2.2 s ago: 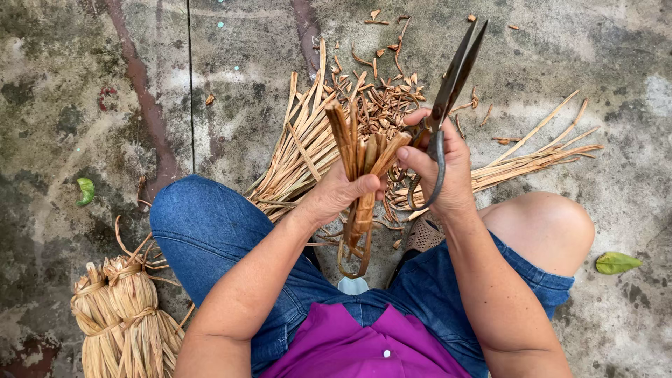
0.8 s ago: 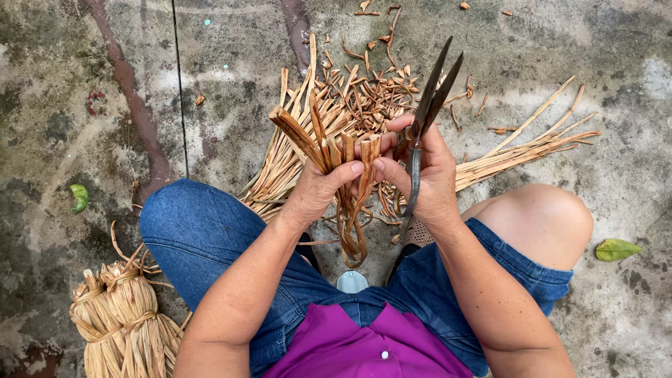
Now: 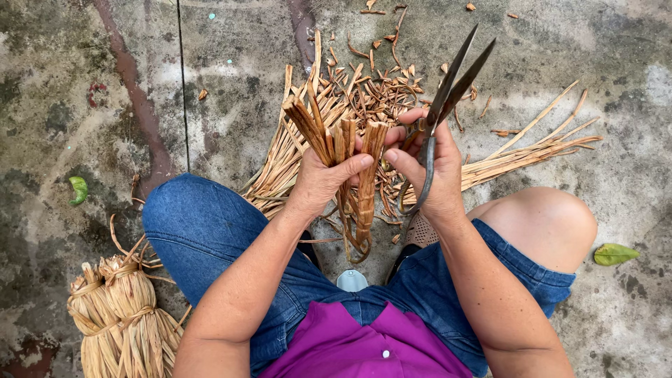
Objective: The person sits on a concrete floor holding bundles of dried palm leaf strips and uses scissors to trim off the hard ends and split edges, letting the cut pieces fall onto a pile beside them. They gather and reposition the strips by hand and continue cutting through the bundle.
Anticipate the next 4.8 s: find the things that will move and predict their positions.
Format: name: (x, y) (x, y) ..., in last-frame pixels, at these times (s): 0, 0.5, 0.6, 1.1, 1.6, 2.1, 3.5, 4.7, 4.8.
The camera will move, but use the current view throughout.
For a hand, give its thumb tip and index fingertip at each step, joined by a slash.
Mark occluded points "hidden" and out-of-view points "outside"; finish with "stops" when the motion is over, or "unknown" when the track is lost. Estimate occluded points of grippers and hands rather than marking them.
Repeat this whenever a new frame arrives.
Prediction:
large metal scissors: (430, 124) (429, 123) (430, 124) (416, 139) (422, 139) (412, 149) (371, 157) (379, 147) (377, 147)
bunch of dried palm strips: (349, 176) (349, 174) (348, 174) (347, 178) (345, 180) (345, 180) (329, 163) (343, 166) (343, 167)
left hand: (367, 159)/(363, 148) (364, 153)/(360, 147) (365, 153)/(360, 144) (369, 163)/(364, 155) (369, 165)/(367, 149) (367, 163)/(365, 153) (338, 135)/(336, 126) (364, 149)/(368, 133) (363, 145)/(366, 130)
right hand: (387, 153)/(403, 117) (388, 149)/(404, 120) (387, 151)/(404, 119) (377, 161)/(392, 128) (378, 161)/(399, 124) (376, 162)/(392, 130) (349, 183)/(368, 146) (367, 170)/(376, 131) (364, 169)/(375, 132)

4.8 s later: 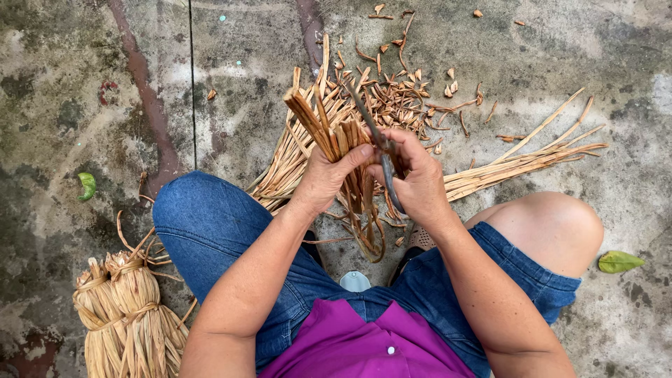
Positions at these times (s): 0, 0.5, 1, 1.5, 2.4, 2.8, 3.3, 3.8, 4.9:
large metal scissors: (383, 149) (426, 128) (431, 128) (438, 125) (418, 162) (418, 136) (415, 132) (433, 116) (386, 146)
bunch of dried palm strips: (349, 168) (353, 177) (356, 180) (354, 180) (334, 173) (342, 169) (358, 173) (376, 183) (343, 164)
left hand: (369, 147)/(372, 132) (373, 165)/(382, 148) (379, 173)/(381, 158) (376, 166)/(375, 150) (363, 162)/(359, 146) (363, 153)/(363, 142) (384, 155)/(382, 147) (385, 180)/(399, 151) (361, 139)/(360, 132)
right hand: (369, 171)/(381, 134) (395, 154)/(414, 118) (397, 152)/(417, 119) (404, 148)/(421, 114) (414, 198)/(415, 155) (398, 173)/(407, 135) (386, 153)/(405, 120) (402, 145)/(416, 113) (362, 181)/(387, 133)

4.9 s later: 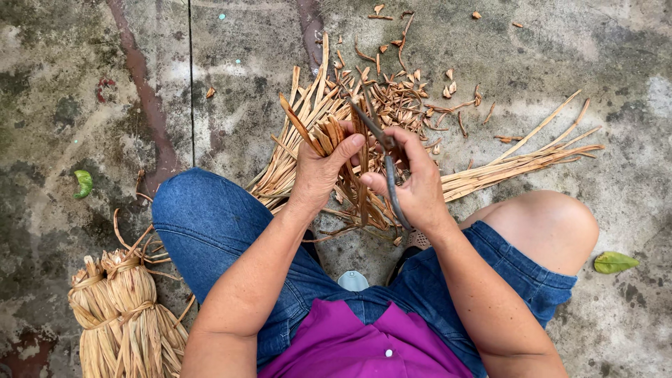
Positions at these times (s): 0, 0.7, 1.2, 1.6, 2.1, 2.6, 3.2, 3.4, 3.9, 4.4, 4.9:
large metal scissors: (385, 146) (383, 156) (401, 150) (395, 152) (420, 126) (418, 134) (412, 142) (410, 144) (388, 149) (392, 152) (381, 166)
bunch of dried palm strips: (342, 163) (345, 163) (350, 167) (364, 176) (374, 182) (370, 172) (364, 172) (363, 173) (350, 161) (350, 159) (347, 140)
left hand: (360, 138)/(359, 131) (361, 142)/(360, 137) (367, 140)/(357, 141) (378, 167)/(364, 130) (381, 172)/(393, 136) (385, 165)/(376, 152) (377, 170)/(376, 157) (381, 174)/(376, 157) (366, 152)/(367, 142) (365, 148)/(369, 143) (375, 131)/(369, 121)
right hand: (361, 181)/(386, 132) (362, 175)/(380, 140) (374, 166)/(388, 139) (368, 167)/(387, 135) (390, 152)/(403, 124) (384, 157)/(402, 127) (379, 165)/(398, 132) (383, 163)/(397, 134) (361, 179)/(387, 132) (369, 170)/(382, 147) (354, 182)/(372, 131)

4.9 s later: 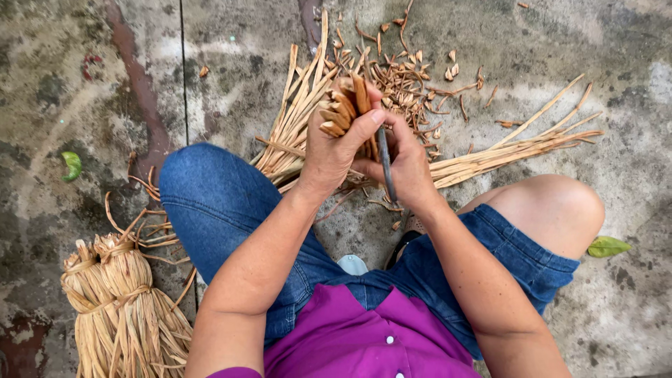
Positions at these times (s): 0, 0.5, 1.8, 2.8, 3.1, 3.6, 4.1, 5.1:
large metal scissors: (383, 149) (535, 140) (405, 222) (414, 145) (409, 157) (418, 160) (418, 165) (403, 157)
bunch of dried palm strips: (349, 121) (502, 105) (332, 137) (305, 147) (309, 156) (308, 159) (310, 170) (286, 150)
left hand: (379, 111)/(373, 101) (382, 123)/(397, 133) (313, 62)/(325, 49) (332, 139)/(333, 146) (340, 148)/(338, 153) (347, 158)/(343, 150) (347, 177)/(338, 171) (307, 140)/(312, 145)
right hand: (355, 165)/(374, 113) (507, 96)/(558, 75) (396, 249)/(381, 218) (405, 179)/(415, 130) (400, 183)/(402, 146) (411, 190)/(415, 147) (415, 193)/(413, 157) (396, 183)/(390, 164)

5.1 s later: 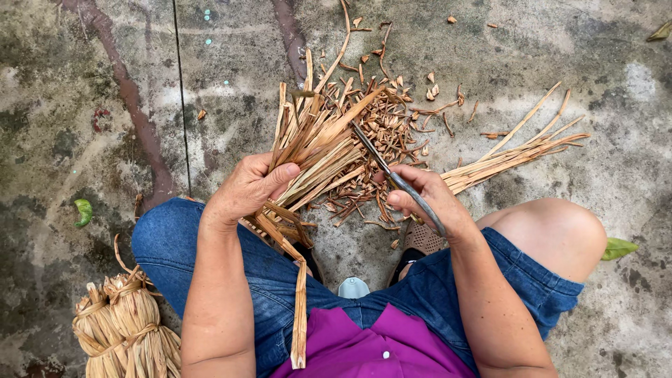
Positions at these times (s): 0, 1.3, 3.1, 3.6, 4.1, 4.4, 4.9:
large metal scissors: (391, 175) (369, 157) hidden outside (644, 136) (607, 101) (495, 69)
bunch of dried palm strips: (278, 178) (291, 192) (495, 164) (493, 163) (484, 165) stops
left hand: (296, 168)/(303, 172) (296, 194)/(322, 187) (468, 198)/(464, 168) (434, 214)/(431, 188) (318, 170)/(309, 152) (317, 174)/(308, 166) (326, 121)/(336, 119)
right hand: (385, 201)/(380, 183) (382, 162)/(358, 168) unknown

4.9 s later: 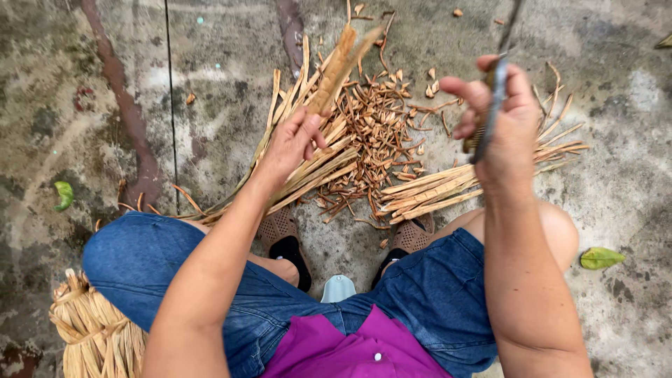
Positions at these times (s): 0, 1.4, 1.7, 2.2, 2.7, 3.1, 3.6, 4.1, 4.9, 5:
large metal scissors: (497, 76) (372, 138) (400, 122) (446, 100) (413, 109) (365, 138) (362, 140) (452, 101) (465, 115) (464, 122)
pair of dried palm strips: (310, 121) (333, 140) (336, 142) (356, 154) (353, 157) (332, 145) (334, 146) (266, 113) (281, 183) (283, 186)
left hand: (319, 117)/(330, 114) (337, 138)/(339, 133) (344, 144)/(345, 139) (368, 164)/(362, 141) (360, 157)/(367, 143) (337, 137)/(340, 128) (340, 138)/(343, 134) (272, 91)/(283, 90) (283, 127)/(272, 121) (283, 131)/(272, 126)
right hand: (475, 81)/(484, 63) (353, 156)/(361, 134) (370, 139)/(381, 120) (402, 122)/(424, 91) (377, 136)/(392, 105) (342, 167)/(359, 126) (340, 165)/(357, 134) (433, 107)/(423, 106) (447, 125)/(439, 122) (444, 132)/(438, 127)

